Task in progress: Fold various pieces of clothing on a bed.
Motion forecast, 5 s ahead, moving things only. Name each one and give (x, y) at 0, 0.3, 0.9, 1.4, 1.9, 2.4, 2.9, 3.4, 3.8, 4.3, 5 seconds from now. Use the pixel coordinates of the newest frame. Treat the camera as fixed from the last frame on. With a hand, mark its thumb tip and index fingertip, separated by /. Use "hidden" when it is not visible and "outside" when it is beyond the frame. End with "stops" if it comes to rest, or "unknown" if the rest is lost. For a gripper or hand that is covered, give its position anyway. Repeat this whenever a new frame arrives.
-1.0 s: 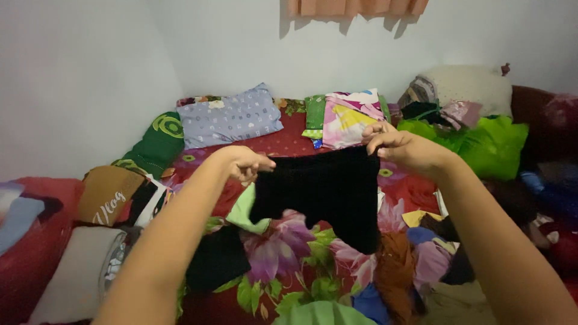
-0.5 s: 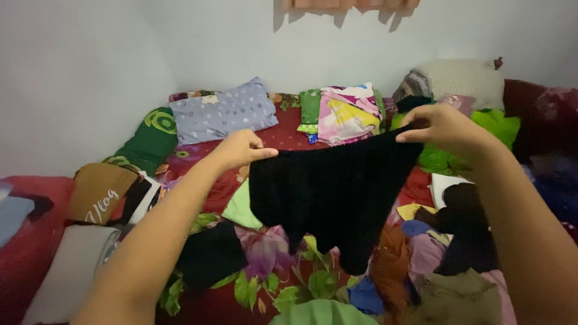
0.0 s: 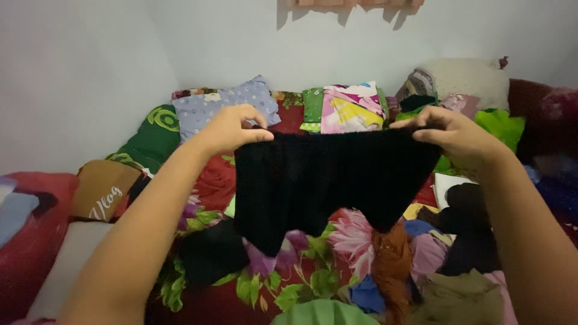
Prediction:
black drawstring shorts: (330, 179) (337, 189) (337, 203) (333, 185) (328, 203) (316, 190) (355, 199) (355, 219) (380, 207) (331, 198) (302, 278)
left hand: (270, 138)/(263, 130) (260, 144)/(264, 142) (303, 135)/(305, 139) (338, 161)/(335, 139) (318, 165)/(320, 143) (318, 171)/(318, 143) (340, 166)/(337, 151) (353, 191)/(351, 167) (373, 197)/(378, 178) (282, 177)/(286, 167) (240, 295)/(245, 294)
right hand: (415, 138)/(421, 133) (423, 147)/(420, 121) (373, 133)/(370, 132) (337, 157)/(340, 143) (343, 156)/(347, 139) (355, 154)/(352, 145) (343, 148)/(334, 141) (367, 200)/(380, 174) (393, 234)/(394, 228) (387, 225)/(386, 214) (362, 301)/(355, 297)

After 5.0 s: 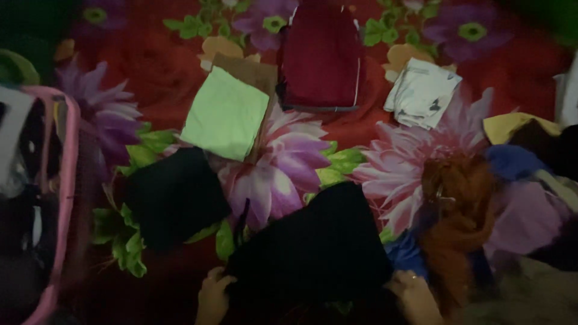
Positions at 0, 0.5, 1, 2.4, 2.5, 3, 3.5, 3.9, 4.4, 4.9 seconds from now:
black drawstring shorts: (312, 253) (310, 202) (305, 200) (306, 216) (315, 209) (332, 206) (337, 208) (442, 126) (440, 73) (440, 73)
rust-brown garment: (454, 221) (454, 221) (454, 221) (454, 221) (454, 221) (454, 221) (454, 221) (454, 221) (454, 221) (463, 184)
left hand: (226, 282)/(234, 276) (241, 221)/(242, 229) (252, 249)/(249, 221) (258, 230)/(246, 229) (280, 226)/(266, 219) (321, 232)/(302, 209) (293, 241)/(270, 220) (299, 250)/(272, 227) (292, 249)/(270, 227) (296, 246)/(270, 223)
right hand: (396, 289)/(385, 280) (366, 173)/(367, 164) (361, 220)/(349, 204) (286, 221)/(283, 214) (304, 217)/(293, 214) (355, 197)/(364, 180) (365, 199)/(363, 187) (470, 113)/(462, 119) (410, 142)/(401, 142) (448, 194)/(478, 172)

